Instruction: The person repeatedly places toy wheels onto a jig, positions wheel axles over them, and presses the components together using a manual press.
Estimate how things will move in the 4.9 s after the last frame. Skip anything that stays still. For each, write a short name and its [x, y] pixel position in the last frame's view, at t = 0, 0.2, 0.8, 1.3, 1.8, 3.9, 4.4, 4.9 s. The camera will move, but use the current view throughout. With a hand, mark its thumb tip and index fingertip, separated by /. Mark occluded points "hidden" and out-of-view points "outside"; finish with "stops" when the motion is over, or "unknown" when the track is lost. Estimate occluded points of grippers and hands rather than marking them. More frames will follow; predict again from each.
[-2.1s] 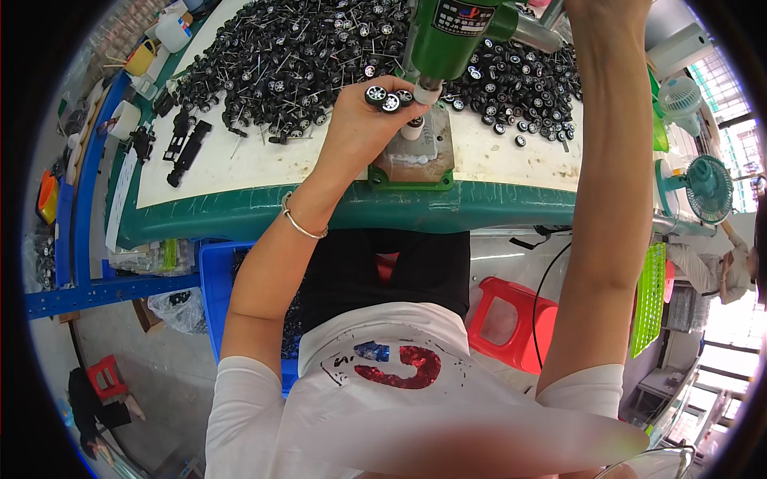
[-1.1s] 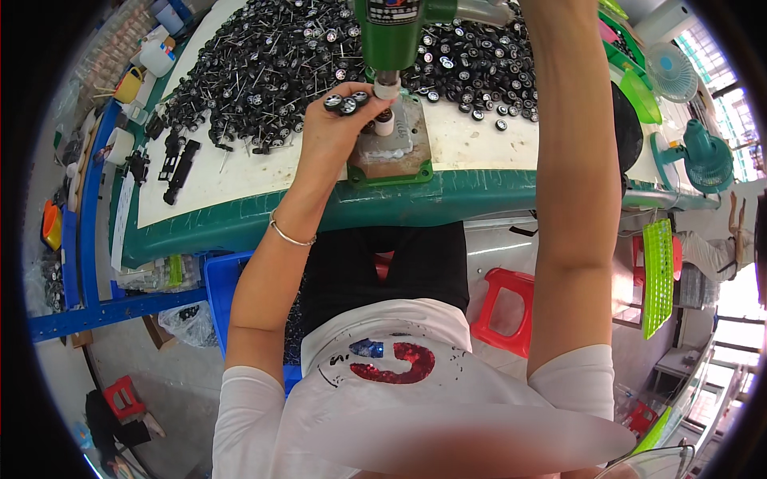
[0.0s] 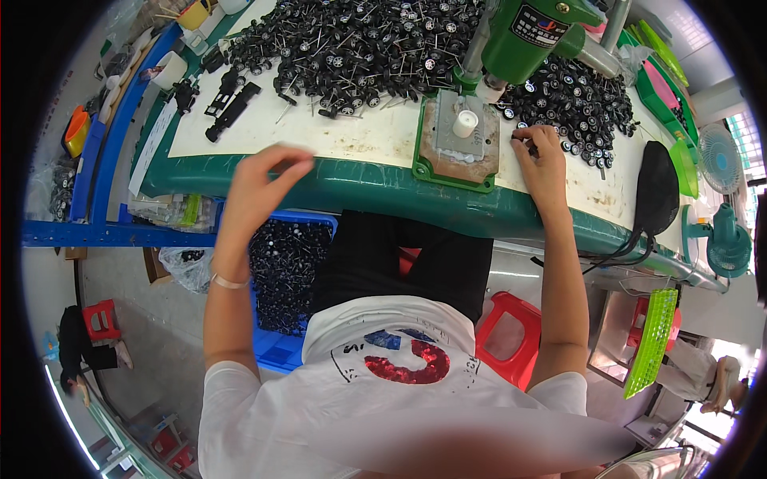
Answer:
metal press lever: [616, 24] [616, 24] [616, 24] [616, 24] [616, 24] hidden [660, 55] [612, 22]
black toy wheel: [520, 135] [518, 137] [522, 127] [476, 115] [467, 117] [468, 121] [468, 121] hidden
metal axle with black wheel: hidden hidden [394, 102] [397, 111] [414, 106] [476, 108] [473, 112] [403, 106]
left hand: [306, 168]/[308, 158] [393, 114]/[396, 104] [387, 114]/[389, 107] [398, 126]/[399, 121] [414, 121]/[413, 116] [477, 111]/[481, 104] [476, 114]/[478, 101] [412, 79]/[414, 68]
right hand: [518, 144]/[520, 136] [519, 144]/[523, 133] [518, 137]/[523, 121] [477, 124]/[478, 108] [469, 127]/[468, 109] unknown

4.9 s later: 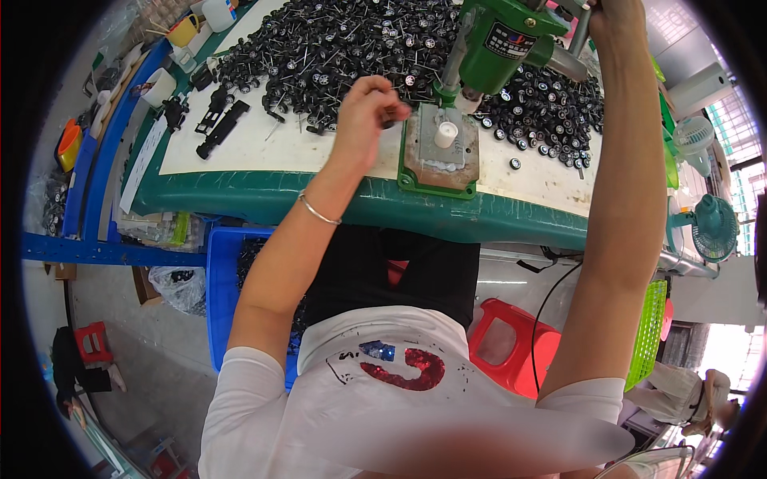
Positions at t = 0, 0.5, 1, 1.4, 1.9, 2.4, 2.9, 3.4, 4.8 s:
metal axle with black wheel: [389, 120] [374, 116] [360, 114] [363, 123] [394, 119] [431, 115] [428, 109] [428, 112] [371, 104]
black toy wheel: [514, 163] [514, 163] [497, 146] [452, 125] [452, 127] [451, 129] [450, 131] [450, 131] hidden
metal axle with black wheel: hidden hidden [386, 106] [391, 114] [423, 98] [466, 118] [460, 117] [460, 119] hidden
left hand: [398, 94]/[399, 84] [375, 110]/[369, 110] [385, 116]/[383, 111] [388, 124]/[386, 118] [418, 108]/[412, 96] [461, 119]/[463, 111] [462, 119]/[463, 111] [460, 120]/[461, 114] [390, 112]/[386, 105]
right hand: outside [538, 144]/[536, 140] [498, 147]/[494, 137] [450, 132]/[449, 124] [428, 138]/[438, 118] [557, 86]/[551, 76] unknown

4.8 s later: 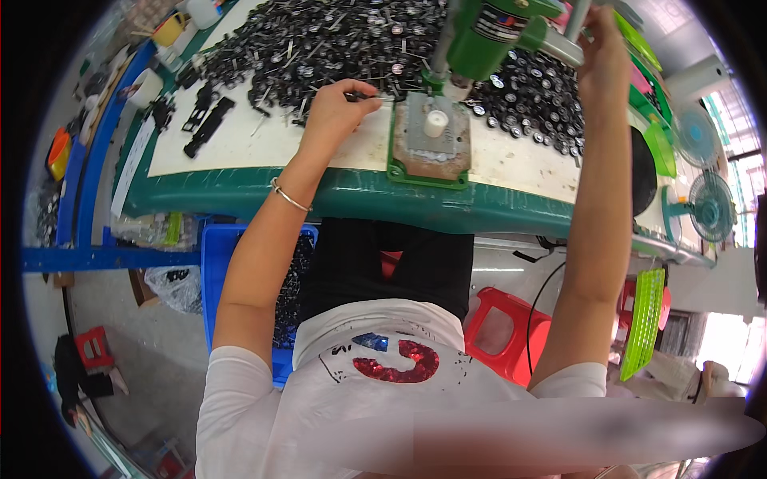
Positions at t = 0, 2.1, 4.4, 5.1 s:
metal press lever: [578, 18] [571, 18] [584, 39] hidden
metal axle with black wheel: [351, 96] [340, 124] [402, 105] [369, 120]
metal axle with black wheel: hidden [358, 114] [420, 99] [369, 107]
metal axle with black wheel: hidden [391, 108] [439, 109] hidden
left hand: [371, 102]/[367, 96] [389, 123]/[387, 114] [442, 109]/[440, 98] [381, 88]/[376, 87]
right hand: [587, 5]/[568, 9] [439, 123]/[434, 109] unknown

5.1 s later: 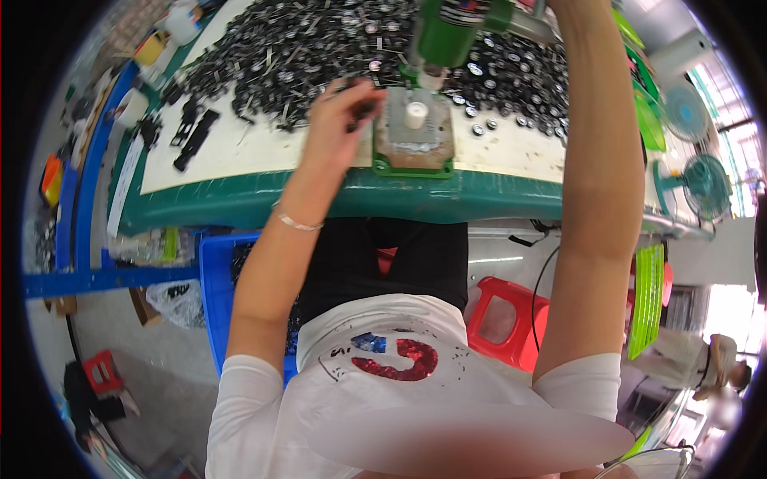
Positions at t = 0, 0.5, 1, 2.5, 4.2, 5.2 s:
metal press lever: hidden hidden [545, 6] outside hidden outside
metal axle with black wheel: [357, 116] [324, 117] [323, 120] [390, 91] hidden [309, 108]
metal axle with black wheel: [357, 104] [331, 112] [329, 112] [404, 86] hidden hidden
metal axle with black wheel: hidden hidden [339, 104] [416, 79] hidden hidden
black toy wheel: hidden [480, 129] [438, 101] [424, 110] hidden hidden
metal axle with black wheel: hidden hidden [358, 98] [432, 94] hidden hidden
left hand: [367, 84]/[363, 84] [339, 116]/[326, 107] [361, 110]/[363, 106] [436, 99]/[424, 79] [374, 85]/[367, 79] [339, 104]/[337, 96]
right hand: outside [481, 120]/[484, 111] [447, 98]/[438, 93] unknown

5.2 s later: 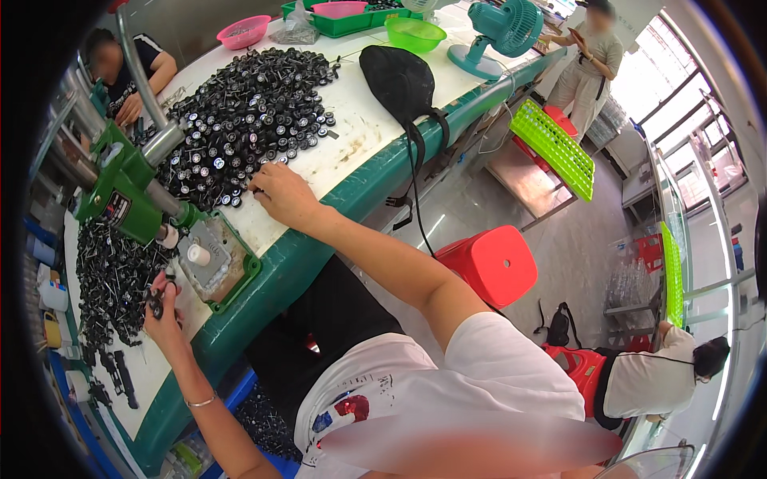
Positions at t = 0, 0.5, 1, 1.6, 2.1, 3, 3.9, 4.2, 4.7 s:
metal press lever: [137, 69] [137, 69] [137, 69] [137, 69] [162, 97] [97, 210] [89, 230] [79, 246] [129, 134]
metal axle with black wheel: [156, 305] [169, 309] [166, 307] [180, 260] [176, 258] [178, 260] [178, 260] [179, 260] [154, 298]
metal axle with black wheel: hidden [164, 299] [162, 298] [178, 248] [175, 245] [176, 248] [175, 249] [177, 250] [147, 294]
metal axle with black wheel: hidden [167, 287] [163, 288] [169, 235] [164, 236] [167, 238] [167, 240] [166, 241] [141, 283]
black toy wheel: [255, 188] [205, 221] [191, 254] [195, 254] [195, 254] [195, 254] [195, 254] [195, 254] hidden
metal axle with black wheel: hidden [176, 279] [168, 270] [193, 230] [194, 231] [196, 235] [194, 238] [195, 235] hidden
left hand: [167, 285]/[164, 279] [179, 284]/[178, 279] [174, 278]/[174, 275] [195, 235]/[194, 232] [196, 235]/[191, 229] [196, 238]/[193, 235] [198, 238]/[194, 233] [194, 238]/[193, 233] [166, 278]/[164, 284]
right hand: [258, 195]/[256, 189] [221, 219]/[214, 207] [206, 252]/[197, 239] [212, 164]/[204, 141] [144, 13]/[138, 30] unknown

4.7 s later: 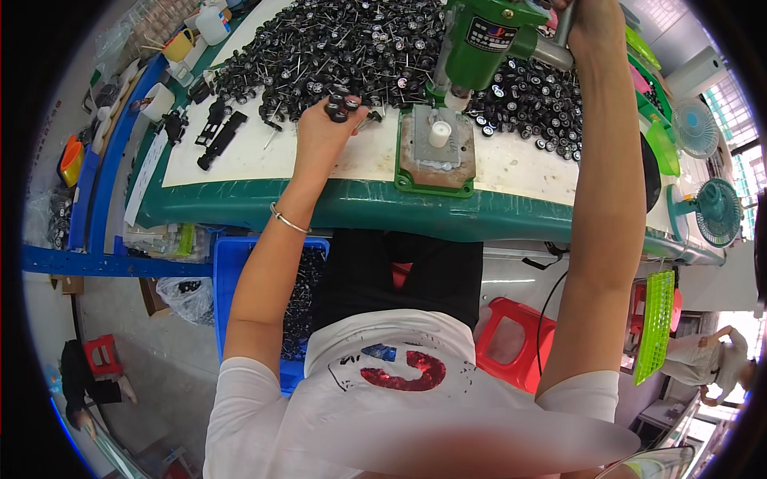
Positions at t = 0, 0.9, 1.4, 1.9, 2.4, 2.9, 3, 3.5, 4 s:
metal press lever: [564, 23] [551, 15] stops
metal axle with black wheel: [337, 114] [316, 132] [301, 155] [309, 130] hidden hidden hidden hidden hidden
metal axle with black wheel: [334, 104] [323, 125] [304, 141] hidden hidden hidden hidden hidden hidden
black toy wheel: hidden hidden hidden hidden hidden [497, 125] [495, 125] [438, 129] [441, 129]
metal axle with black wheel: hidden hidden hidden [362, 138] [362, 138] [354, 124] [353, 122] [373, 130] [425, 110]
left hand: [368, 113]/[357, 115] [353, 125]/[348, 127] [342, 143]/[332, 151] [349, 125]/[348, 131] [275, 234]/[267, 224] [359, 130]/[343, 131] [346, 129]/[340, 127] [369, 136]/[360, 134] [420, 123]/[422, 115]
right hand: outside [496, 134]/[498, 126] [498, 135]/[498, 127] [497, 134]/[498, 126] [501, 135]/[501, 124] [498, 131]/[499, 118] [497, 130]/[496, 117] [447, 128]/[440, 120] [481, 119]/[478, 103]

